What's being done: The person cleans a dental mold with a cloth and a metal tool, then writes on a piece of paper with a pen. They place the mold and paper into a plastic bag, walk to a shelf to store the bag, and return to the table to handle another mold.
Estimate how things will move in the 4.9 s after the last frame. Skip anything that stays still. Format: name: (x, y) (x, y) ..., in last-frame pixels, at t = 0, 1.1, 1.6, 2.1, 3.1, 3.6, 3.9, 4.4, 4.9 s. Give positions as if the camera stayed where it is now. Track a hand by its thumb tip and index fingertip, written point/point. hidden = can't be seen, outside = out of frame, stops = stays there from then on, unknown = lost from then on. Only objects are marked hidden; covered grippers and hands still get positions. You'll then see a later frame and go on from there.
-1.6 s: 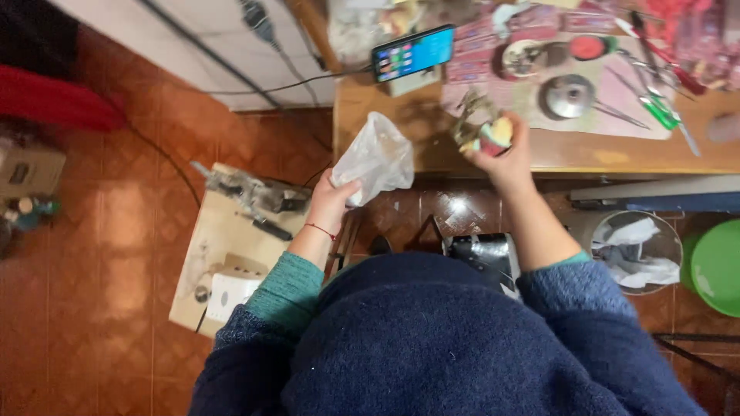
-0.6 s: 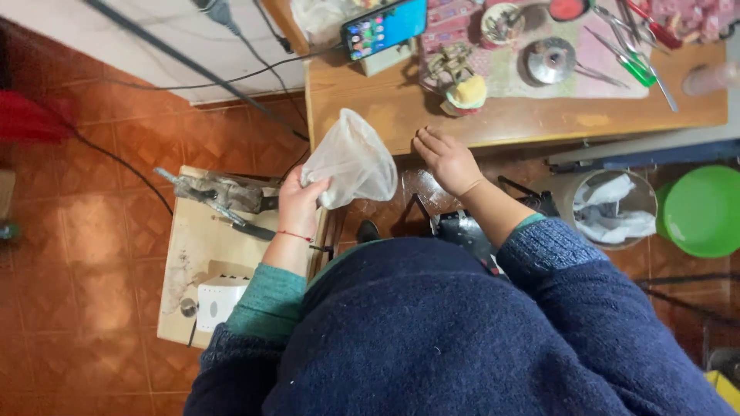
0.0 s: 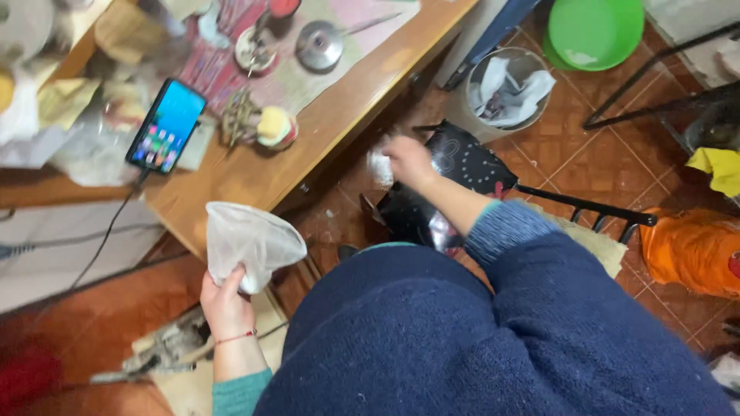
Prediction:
translucent plastic bag: (250, 243) (301, 198) (285, 230) (290, 233) (262, 249) (242, 269) (289, 257) (402, 191) (515, 169)
handwritten white paper note: hidden hidden hidden hidden (291, 222) (267, 157) stops
left hand: (240, 267)/(227, 251) (284, 230)/(264, 221) (260, 246)/(264, 253) (257, 236)/(268, 224) (229, 259)/(237, 252) (203, 288)/(207, 264) (287, 241)/(289, 230) (393, 205)/(388, 193) (492, 209)/(518, 192)
right hand: (390, 160)/(387, 155) (332, 180)/(338, 184) (309, 239)/(291, 238) (288, 259)/(273, 252) (287, 232)/(284, 224) (269, 239)/(236, 202) (292, 257)/(270, 235) (415, 205)/(408, 187) (521, 159)/(512, 165)

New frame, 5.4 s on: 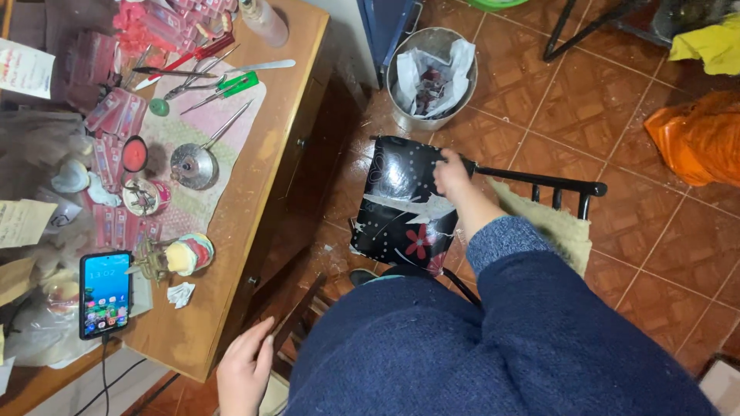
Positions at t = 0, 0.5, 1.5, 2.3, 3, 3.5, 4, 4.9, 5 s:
translucent plastic bag: (406, 147) (433, 90) hidden hidden hidden hidden hidden hidden hidden
handwritten white paper note: (180, 295) (180, 295) (180, 295) (255, 293) (297, 304) (313, 308) (304, 295) (295, 281) (296, 276)
left hand: (271, 338)/(269, 321) (262, 363)/(258, 347) (214, 333)/(213, 324) (236, 331)/(229, 321) (298, 352)/(281, 339) (312, 356)/(302, 339) (284, 362)/(260, 338) (270, 347)/(231, 326) (272, 341)/(238, 336)
right hand: (436, 160)/(437, 152) (470, 76)/(460, 78) (414, 214)/(415, 201) (317, 323)/(305, 303) (293, 342)/(293, 332) (305, 335)/(303, 331) (303, 334)/(305, 324) (307, 309)/(317, 288) (307, 303)/(324, 293)

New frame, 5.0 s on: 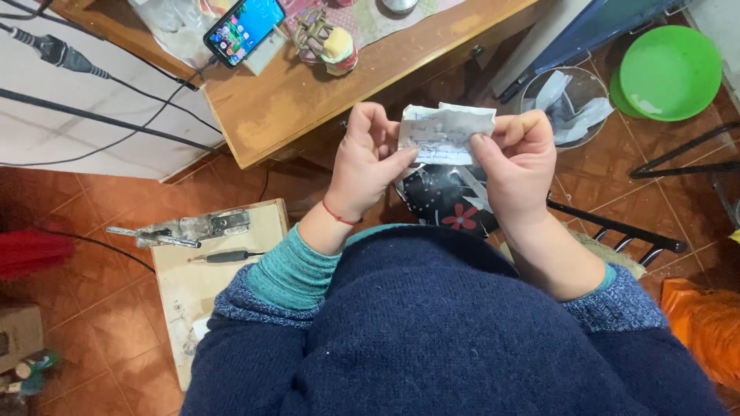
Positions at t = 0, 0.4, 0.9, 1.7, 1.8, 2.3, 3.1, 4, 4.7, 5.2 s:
dental mold on a metal articulator: (330, 45) (330, 45) (330, 45) (330, 45) (330, 45) (330, 45) (330, 45) (317, 58) (378, 129) (397, 144)
handwritten white paper note: (445, 135) (452, 131) (445, 115) (392, 79) (388, 77) (379, 102) outside outside stops
left hand: (413, 153)/(395, 126) (415, 154)/(423, 120) (401, 151)/(409, 112) (365, 129)/(371, 85) (362, 129)/(370, 84) (371, 138)/(377, 115) outside (342, 83)/(307, 31) (372, 184)/(378, 85) (380, 207)/(395, 100)
right hand: (476, 140)/(505, 138) (479, 136)/(477, 125) (477, 145)/(482, 91) (431, 127)/(445, 70) (432, 127)/(440, 76) (427, 140)/(423, 104) (439, 165)/(448, 124) (459, 161)/(463, 123) (411, 177)/(427, 129) (421, 199)/(446, 153)

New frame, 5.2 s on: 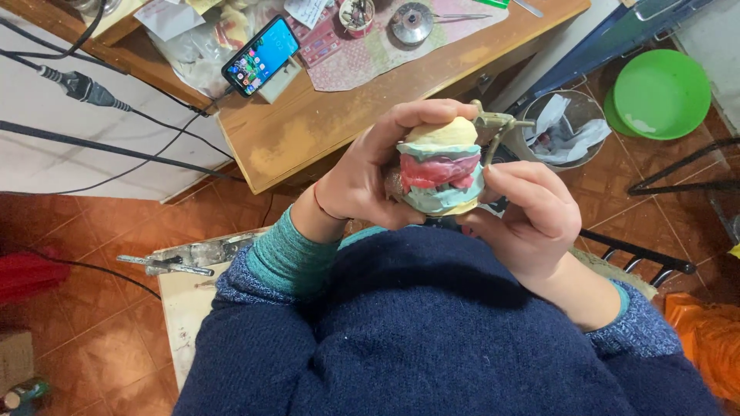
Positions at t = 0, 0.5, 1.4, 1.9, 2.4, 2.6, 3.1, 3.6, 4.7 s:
dental mold on a metal articulator: (443, 164) (453, 166) (448, 162) (444, 160) (443, 170) (441, 171) (435, 171) (433, 171) (421, 165)
left hand: (421, 226)/(445, 121) (439, 229)/(463, 123) (450, 217)/(459, 112) (448, 209)/(449, 111) (445, 211)/(442, 125) (442, 212)/(438, 127) (435, 214)/(432, 131) (434, 218)/(434, 131) (408, 217)/(417, 123)
right hand: (457, 217)/(487, 172) (466, 219)/(500, 172) (473, 205)/(487, 161) (471, 200)/(480, 158) (468, 203)/(473, 166) (466, 204)/(469, 167) (462, 204)/(468, 166) (461, 207)/(469, 166) (448, 206)/(462, 169)

